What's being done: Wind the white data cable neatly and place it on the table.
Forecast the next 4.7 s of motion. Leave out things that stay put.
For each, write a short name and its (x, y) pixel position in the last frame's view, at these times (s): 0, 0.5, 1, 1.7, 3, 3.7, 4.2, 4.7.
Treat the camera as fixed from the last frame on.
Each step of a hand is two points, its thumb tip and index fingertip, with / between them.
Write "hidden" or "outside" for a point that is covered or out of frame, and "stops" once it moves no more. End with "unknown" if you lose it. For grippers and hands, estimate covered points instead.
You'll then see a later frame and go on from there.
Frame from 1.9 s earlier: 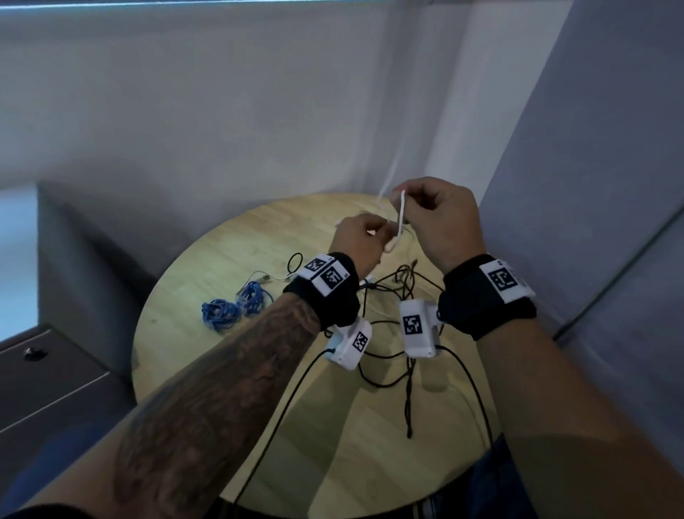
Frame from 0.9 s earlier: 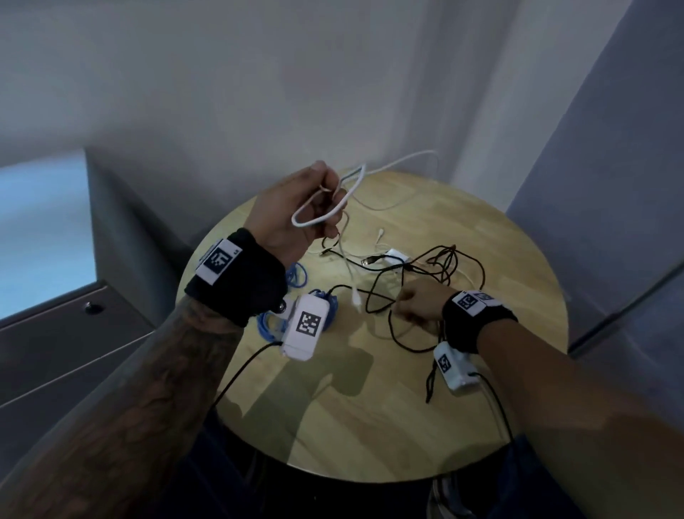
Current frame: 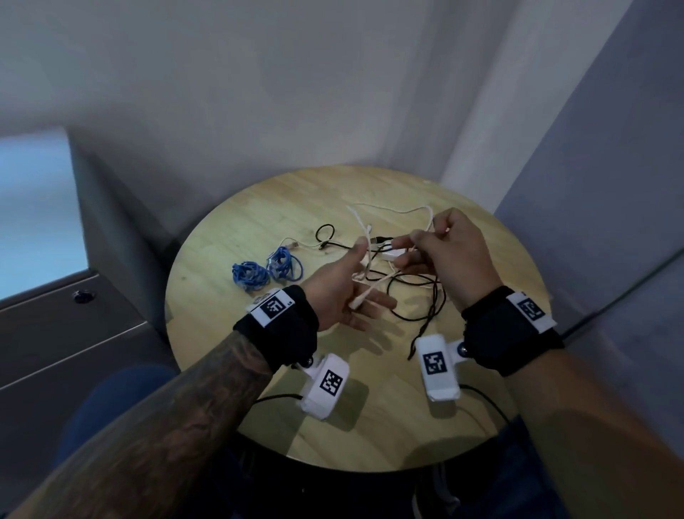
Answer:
white data cable: (381, 230) (387, 267) (390, 271) (337, 289) (361, 259) (324, 260) (368, 272) (325, 261)
left hand: (366, 237)/(378, 273) (365, 276)/(368, 283) (372, 258)/(363, 290) (319, 229)/(326, 223) (350, 248)/(365, 250) (316, 233)/(319, 223) (363, 264)/(381, 267) (303, 227)/(313, 220)
right hand: (416, 234)/(438, 228) (409, 254)/(420, 256) (415, 242)/(419, 249) (338, 307)/(348, 326) (377, 247)/(375, 256) (339, 298)/(337, 312) (388, 238)/(385, 247) (334, 296)/(337, 304)

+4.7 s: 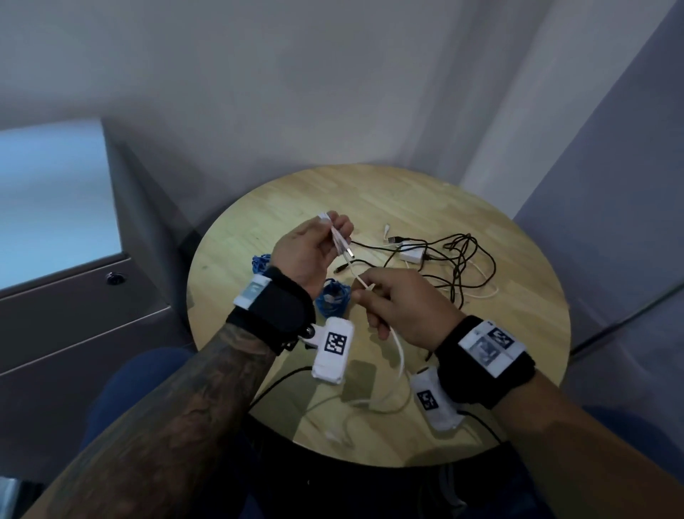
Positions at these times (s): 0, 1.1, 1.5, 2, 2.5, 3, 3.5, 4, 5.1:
white data cable: (347, 257) (348, 241) (384, 257) (380, 252) (363, 279) (364, 290) (359, 282) (369, 292) (363, 293)
left hand: (327, 222)/(337, 216) (342, 232)/(354, 238) (378, 242)/(389, 259) (368, 234)/(380, 252) (348, 258)/(354, 266) (351, 271)/(358, 282) (342, 270)/(353, 282) (381, 289)/(378, 290) (362, 283)/(375, 284)
right hand: (356, 291)/(358, 299) (368, 275)/(372, 291) (403, 246)/(388, 243) (388, 256)/(397, 267) (397, 278)/(392, 277) (389, 283)/(386, 278) (340, 312)/(364, 265) (385, 268)/(376, 273) (379, 288)/(374, 286)

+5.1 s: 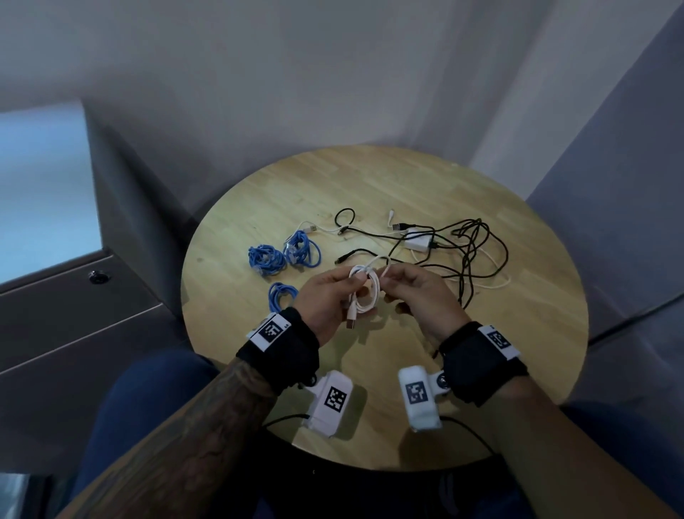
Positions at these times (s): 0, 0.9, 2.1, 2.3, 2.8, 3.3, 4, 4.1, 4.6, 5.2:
white data cable: (364, 288) (329, 250) (250, 292) stops
off-white data cable: (440, 256) (440, 256) (360, 151) (380, 179) (383, 229) (349, 276) (400, 264) (390, 247) (359, 237) (388, 225)
left hand: (364, 277)/(377, 277) (329, 232)/(334, 234) (273, 203)/(258, 181) (354, 206)/(341, 176) (358, 239)/(370, 232) (344, 227)/(354, 218) (385, 251)/(398, 259) (370, 223)/(386, 222) (351, 209)/(359, 207) (365, 206)/(373, 215)
right hand: (382, 281)/(377, 280) (354, 272)/(349, 270) (372, 163)/(365, 151) (396, 184)/(386, 178) (425, 238)/(421, 244) (360, 309)/(354, 310) (408, 240)/(396, 243) (401, 249)/(391, 262) (389, 258)/(378, 253) (408, 254)/(407, 256)

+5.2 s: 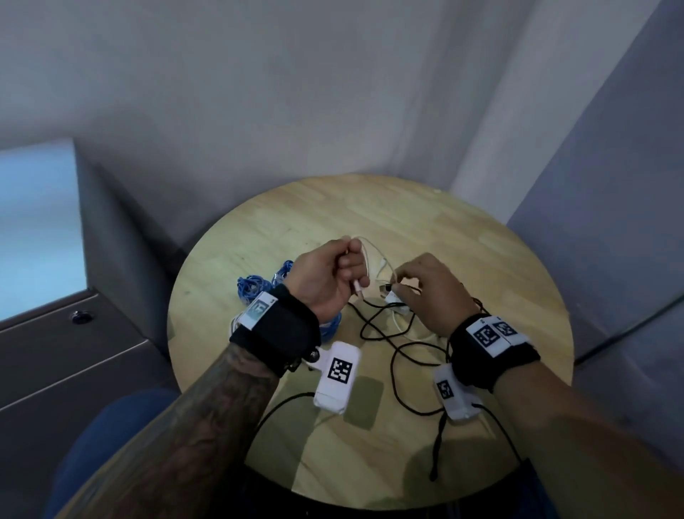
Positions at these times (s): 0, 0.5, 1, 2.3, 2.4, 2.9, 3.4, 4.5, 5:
off-white data cable: (373, 257) (371, 226) (375, 197) (315, 249) (328, 255) (326, 258) (369, 289) (361, 289) (359, 292)
left hand: (350, 240)/(357, 249) (327, 225)/(332, 237) (316, 232)/(309, 238) (304, 226)/(318, 224) (325, 241)/(340, 247) (305, 231)/(317, 222) (367, 274)/(375, 295) (347, 258)/(349, 283) (346, 258)/(350, 285)
right hand: (394, 283)/(393, 285) (424, 257)/(417, 265) (466, 212)/(456, 209) (352, 296)/(357, 307) (369, 270)/(369, 279) (354, 288)/(346, 291) (387, 270)/(382, 273) (390, 268)/(383, 271) (389, 261)/(385, 257)

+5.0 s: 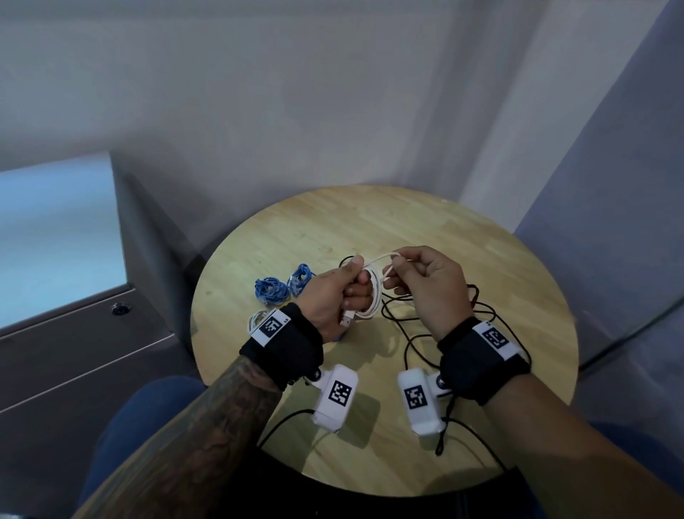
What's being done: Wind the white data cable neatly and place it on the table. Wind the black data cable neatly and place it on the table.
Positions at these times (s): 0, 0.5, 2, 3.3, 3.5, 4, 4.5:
off-white data cable: (370, 289) (368, 287) (382, 306) (358, 304) (354, 317) (343, 368) (340, 371)
black data cable: (401, 300) (401, 300) (401, 300) (401, 300) (401, 300) (401, 300) (429, 297)
left hand: (358, 258)/(362, 281) (355, 253)/(360, 276) (393, 302)/(383, 302) (355, 284)/(363, 259) (351, 294)/(359, 286) (341, 351)/(345, 344) (378, 289)/(377, 290)
right hand: (398, 261)/(394, 258) (391, 260)/(387, 257) (418, 240)/(404, 252) (361, 314)/(358, 317) (368, 314)/(366, 329) (378, 323)/(393, 339) (444, 292)/(443, 282)

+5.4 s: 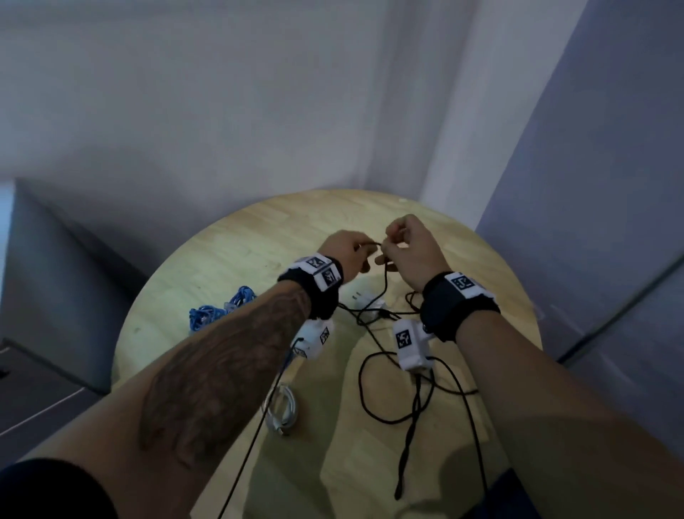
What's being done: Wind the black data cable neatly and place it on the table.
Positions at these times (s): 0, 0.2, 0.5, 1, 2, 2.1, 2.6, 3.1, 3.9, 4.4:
black data cable: (385, 262) (353, 241) (296, 241) (170, 307) (132, 298) (128, 303) (122, 280) (120, 288) (72, 316) (72, 265)
left hand: (370, 247)/(373, 256) (324, 201)/(341, 199) (307, 272)/(311, 293) (243, 221)/(254, 212) (241, 240)/(251, 232) (247, 248)/(258, 242) (250, 250)/(260, 244) (293, 264)/(300, 291) (303, 286)/(298, 308) (224, 246)/(218, 266)
right hand: (387, 242)/(390, 236) (365, 259)/(363, 265) (373, 212)/(366, 207) (313, 304)/(301, 307) (295, 306)/(292, 316) (296, 300)/(297, 311) (308, 284)/(293, 283) (303, 257)/(300, 263) (301, 270)/(309, 297) (341, 249)/(348, 259)

